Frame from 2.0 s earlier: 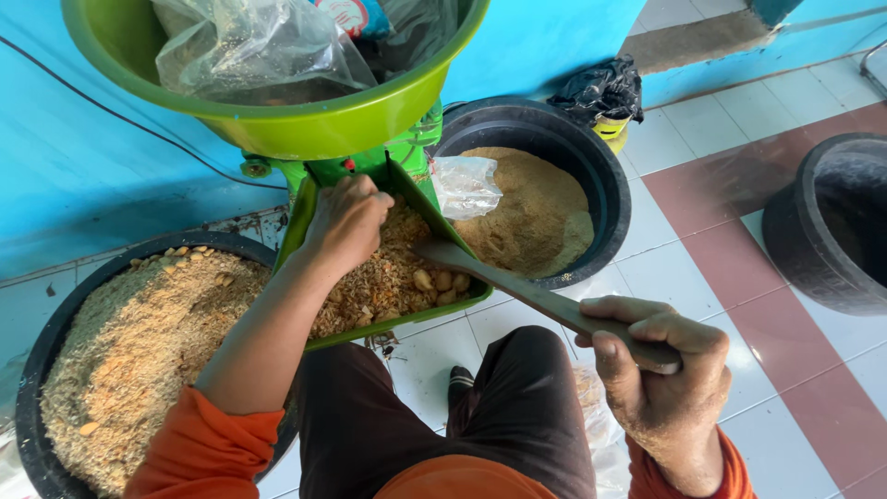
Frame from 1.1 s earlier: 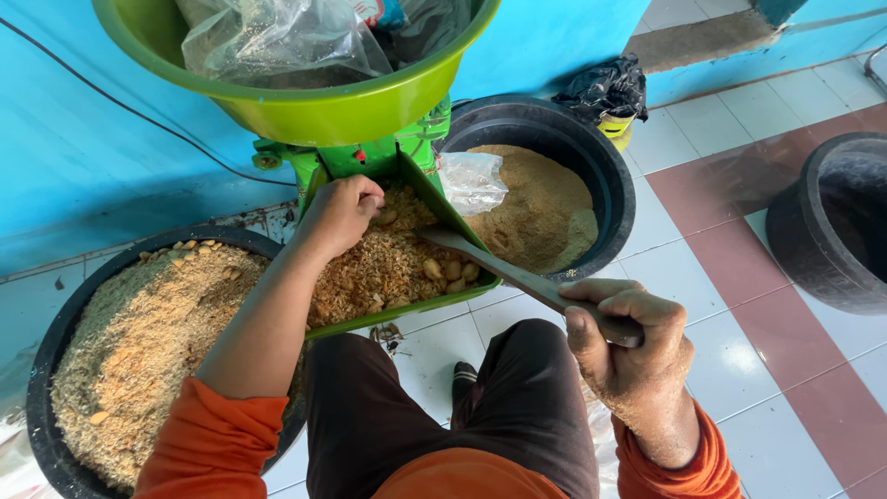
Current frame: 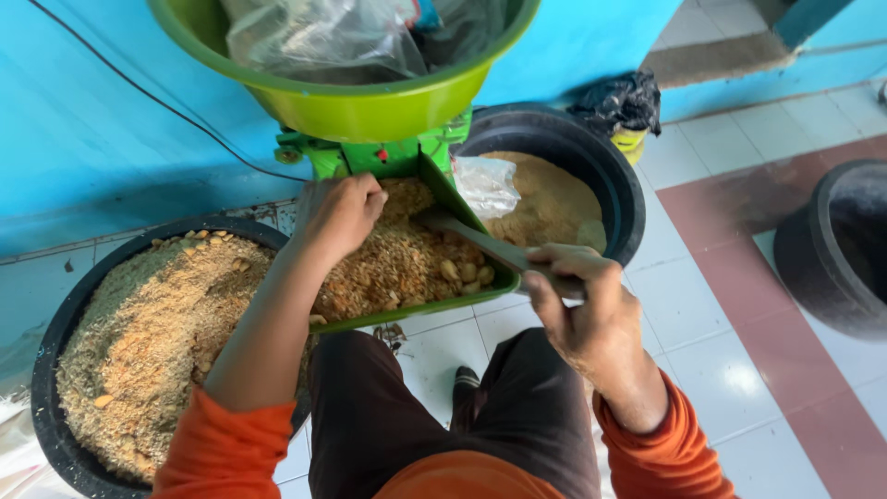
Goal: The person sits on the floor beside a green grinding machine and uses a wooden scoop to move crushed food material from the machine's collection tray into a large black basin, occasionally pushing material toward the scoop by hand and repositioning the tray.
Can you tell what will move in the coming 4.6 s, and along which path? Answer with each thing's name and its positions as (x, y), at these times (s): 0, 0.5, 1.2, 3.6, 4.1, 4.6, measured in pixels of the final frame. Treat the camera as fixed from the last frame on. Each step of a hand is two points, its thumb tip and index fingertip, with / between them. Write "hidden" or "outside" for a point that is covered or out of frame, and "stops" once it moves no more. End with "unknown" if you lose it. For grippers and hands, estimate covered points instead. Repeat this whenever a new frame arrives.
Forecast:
wooden spatula: (499, 251) (458, 228) (480, 242) (490, 213) (490, 235) (501, 251)
left hand: (376, 201)/(377, 200) (368, 257)/(361, 239) (364, 255)/(361, 238) unknown
right hand: (526, 275)/(563, 261) (477, 270)/(501, 255) (530, 275)/(556, 263) (470, 230)/(493, 190) (499, 257)/(524, 214) (560, 282)/(587, 250)

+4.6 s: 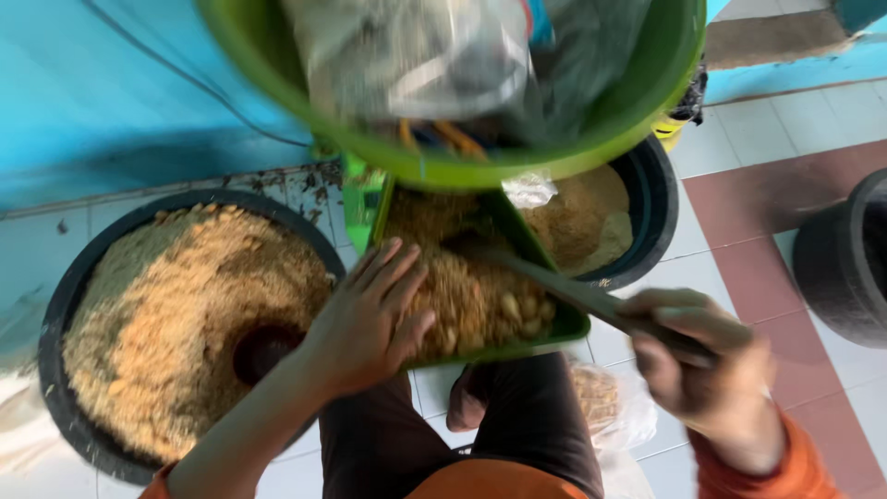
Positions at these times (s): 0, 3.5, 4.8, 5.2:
wooden spatula: (568, 290) (588, 314) (506, 248) (492, 259)
left hand: (424, 316)/(417, 265) (77, 90)/(49, 34) (438, 258)/(423, 234) (441, 261)/(428, 240)
right hand: (636, 335)/(672, 306) (595, 343)/(634, 314) (527, 283)/(548, 282) (509, 291)/(528, 284)

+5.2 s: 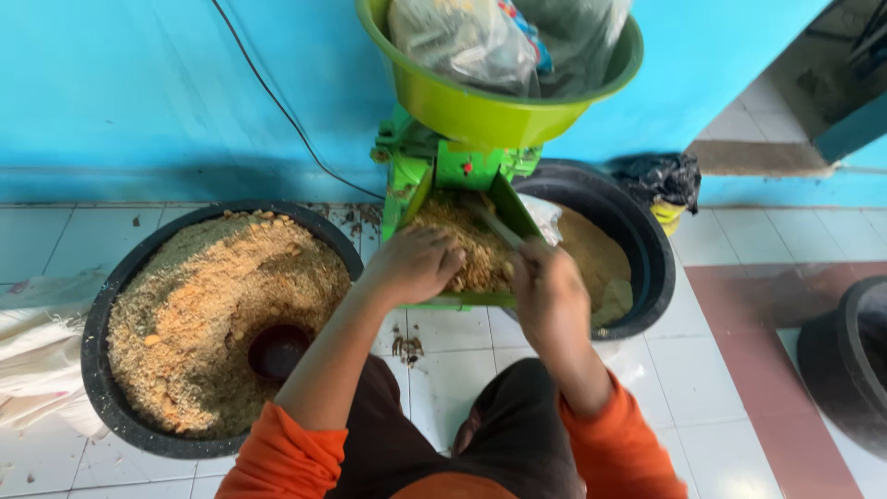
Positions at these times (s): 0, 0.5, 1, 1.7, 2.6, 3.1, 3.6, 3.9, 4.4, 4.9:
wooden spatula: (502, 230) (505, 229) (506, 237) (526, 232) (521, 238) (497, 219) (552, 232) (547, 229) (521, 223) (534, 234)
left hand: (459, 253)/(450, 243) (459, 258)/(453, 242) (454, 260)/(454, 239) (452, 260)/(453, 240) (441, 261)/(445, 253) (426, 247)/(419, 234) (437, 253)/(434, 240) (441, 266)/(445, 258) (437, 263)/(439, 260) (443, 268)/(445, 266)
right hand: (513, 260)/(528, 251) (525, 269)/(539, 263) (527, 254)/(546, 249) (558, 255)/(574, 249) (550, 250)/(565, 245) (520, 244)/(532, 231) (600, 241)/(617, 229) (577, 233)/(592, 215) (544, 253)/(554, 242) (572, 237)/(585, 224)

